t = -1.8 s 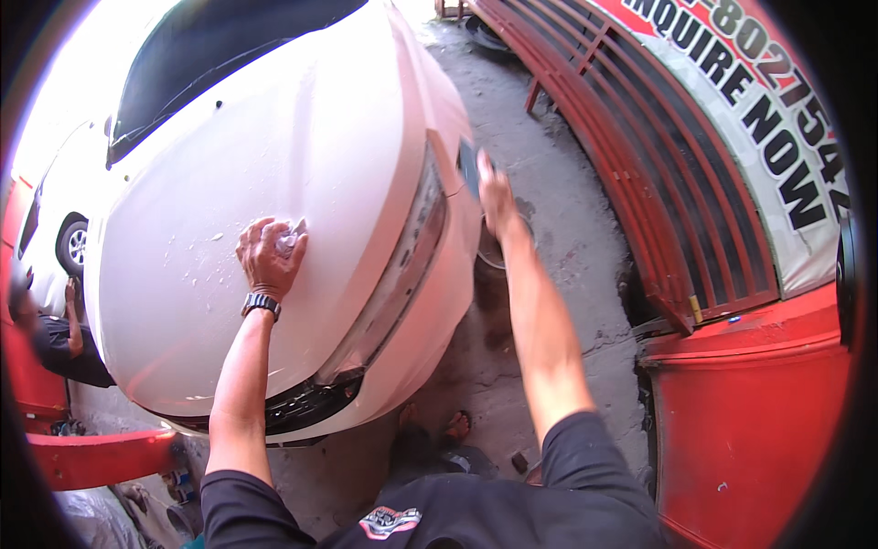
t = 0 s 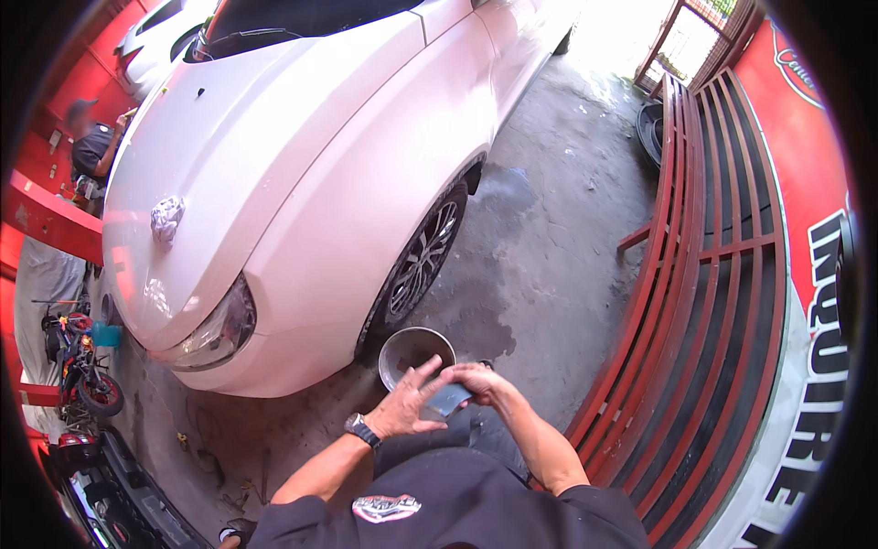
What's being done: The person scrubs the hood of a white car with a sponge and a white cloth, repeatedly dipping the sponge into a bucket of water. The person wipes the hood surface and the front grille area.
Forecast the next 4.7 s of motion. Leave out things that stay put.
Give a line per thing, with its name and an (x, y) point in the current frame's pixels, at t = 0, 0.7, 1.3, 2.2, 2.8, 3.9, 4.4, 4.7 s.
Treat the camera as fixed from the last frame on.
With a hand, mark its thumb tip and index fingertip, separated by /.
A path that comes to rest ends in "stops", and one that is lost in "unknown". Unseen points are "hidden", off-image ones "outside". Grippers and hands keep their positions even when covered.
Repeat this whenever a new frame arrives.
dark sandpaper-wrapped sponge: (449, 398) (431, 371) (426, 336) (413, 229) (383, 222) (437, 119) (447, 120) (445, 126)
left hand: (439, 424)/(447, 373) (423, 382)/(414, 368) (428, 377)/(425, 379) (378, 264)/(363, 234) unknown
right hand: (447, 373)/(442, 376) (436, 374)/(438, 382) (426, 369)/(432, 371) (406, 243)/(413, 218) (384, 225)/(391, 196) (424, 144)/(427, 127) (430, 142)/(436, 125) (437, 150)/(442, 133)

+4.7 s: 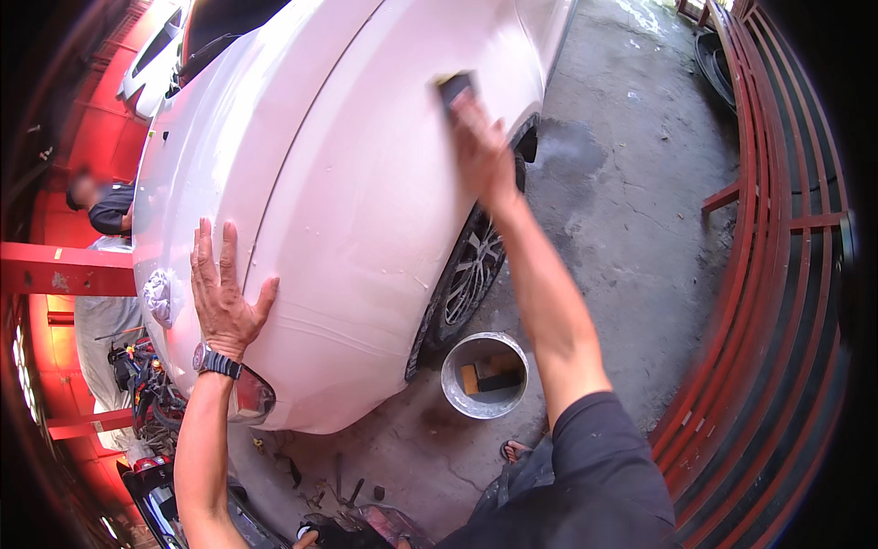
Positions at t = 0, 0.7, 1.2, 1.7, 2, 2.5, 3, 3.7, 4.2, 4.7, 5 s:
dark sandpaper-wrapped sponge: (457, 96) (412, 182) (408, 208) (369, 237) (382, 158) (353, 196) (387, 166) (492, 76) (474, 173) (450, 287) (617, 413)
right hand: (454, 133)/(454, 106) (416, 212)/(417, 177) (426, 224)/(415, 192) (397, 243)/(372, 223) (378, 197)/(379, 159) (377, 212)/(355, 184) (412, 183)/(391, 156) (481, 97)/(486, 79) (496, 132)/(498, 112) (465, 315)/(455, 299) (618, 425)/(617, 414)

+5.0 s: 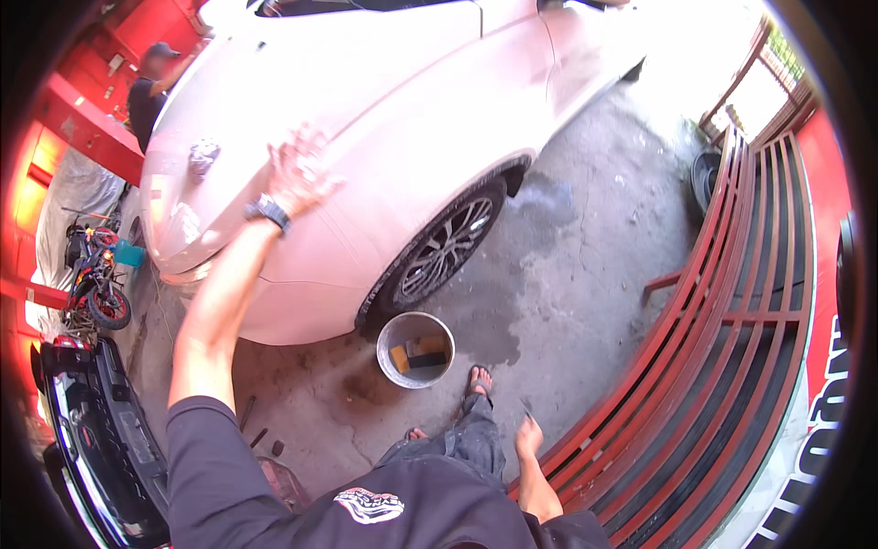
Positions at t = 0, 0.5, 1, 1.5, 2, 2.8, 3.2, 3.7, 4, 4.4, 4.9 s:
dark sandpaper-wrapped sponge: (528, 412) hidden hidden hidden hidden hidden (401, 376) (358, 494) (344, 514) (271, 472) (209, 509)
black-framed eyeglasses: hidden hidden hidden hidden hidden hidden hidden (428, 546) (358, 536) (293, 493) (229, 539)
left hand: (337, 182)/(324, 135) outside (367, 499)/(372, 461) (367, 494)/(381, 490) (444, 501)/(446, 480) (470, 511)/(475, 510) (471, 522)/(471, 528) outside (361, 534)/(353, 531) outside outside/(217, 548)
right hand: (526, 421)/(527, 413) (559, 440)/(561, 444) (490, 391)/(495, 387) (434, 411)/(444, 407) (399, 383)/(410, 375) (444, 298)/(438, 293) (400, 378)/(403, 374) (365, 490)/(364, 488) (362, 515)/(356, 509) (268, 470)/(269, 461) (219, 512)/(212, 505)

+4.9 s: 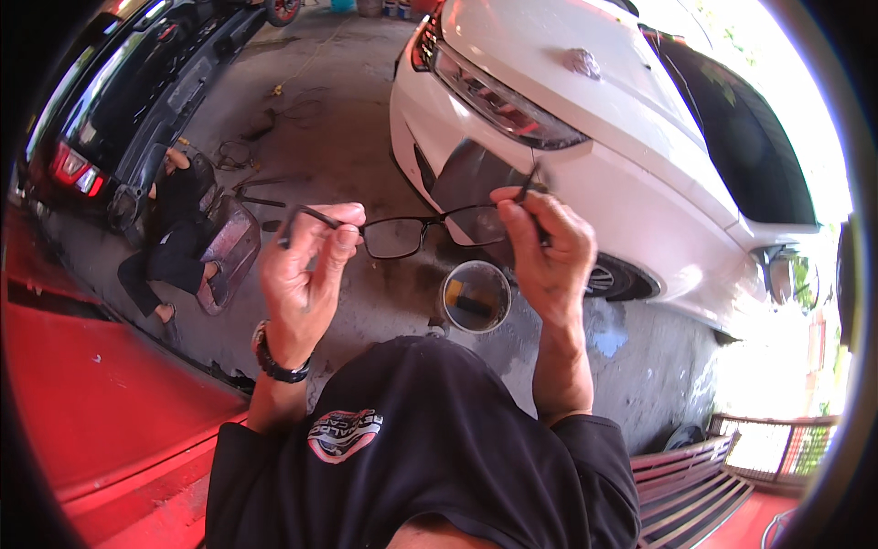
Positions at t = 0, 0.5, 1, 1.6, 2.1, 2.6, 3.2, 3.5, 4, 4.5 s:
dark sandpaper-wrapped sponge: (477, 189) (675, 298) (756, 374) (697, 363) (624, 356) (645, 278) (681, 283) (625, 225) (631, 235) (628, 240)
black-framed eyeglasses: (434, 228) (570, 410) hidden hidden hidden hidden hidden hidden hidden hidden
left hand: (344, 229)/(348, 213) outside/(165, 445) outside/(104, 381) (193, 475)/(546, 249) (609, 353)/(681, 366) (620, 105)/(618, 64) (608, 96)/(597, 74) (606, 91)/(591, 70) (608, 94)/(596, 73) (601, 88)/(591, 69)
right hand: (503, 207)/(506, 196) (700, 384)/(708, 331) (768, 465)/(795, 391) (721, 396)/(723, 372) (625, 369)/(627, 371) (639, 278)/(651, 278) (673, 274)/(679, 276) (611, 227)/(630, 223) (618, 229)/(636, 231) (613, 236)/(633, 236)

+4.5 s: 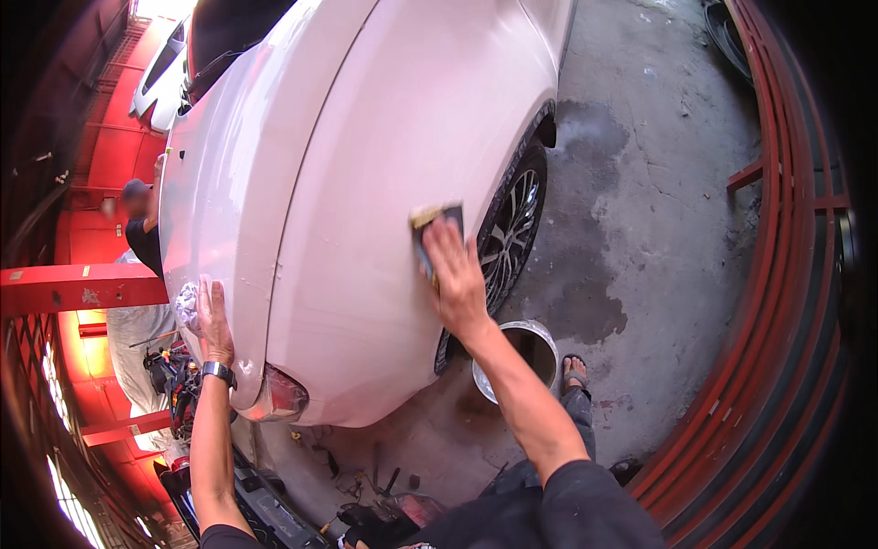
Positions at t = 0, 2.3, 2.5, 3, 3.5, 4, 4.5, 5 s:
dark sandpaper-wrapped sponge: (438, 236) (430, 262) (468, 106) (473, 97) (494, 102) (518, 95) (528, 106) (531, 105)
left hand: (209, 290)/(197, 282) (239, 278)/(214, 256) (228, 281)/(203, 270) (231, 280)/(227, 254) (229, 277)/(216, 258) (227, 281)/(218, 259) (228, 286)/(216, 260) (226, 280)/(211, 261)
right hand: (431, 267)/(427, 231) (435, 262)/(421, 236) (458, 145)/(455, 118) (464, 129)/(459, 105) (482, 136)/(475, 110) (506, 127)/(505, 104) (516, 134)/(515, 112) (518, 120)/(520, 103)

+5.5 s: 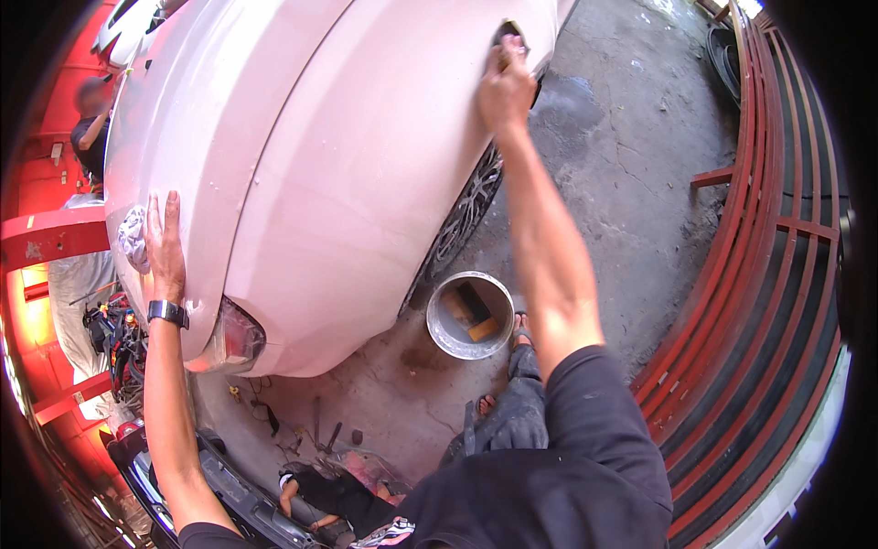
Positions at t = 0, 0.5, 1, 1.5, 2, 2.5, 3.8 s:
dark sandpaper-wrapped sponge: (509, 43) (488, 39) (435, 49) (472, 57) (479, 74) (486, 96) (477, 348)
left hand: (175, 217)/(165, 190) (179, 207)/(154, 192) (178, 204)/(152, 194) (176, 209)/(153, 196) (175, 214)/(151, 203) (181, 230)/(155, 215) (147, 251)/(133, 232)
right hand: (490, 66)/(490, 46) (464, 67)/(466, 37) (409, 85)/(408, 49) (449, 84)/(458, 56) (466, 95)/(472, 74) (469, 118)/(478, 93) (487, 343)/(488, 333)

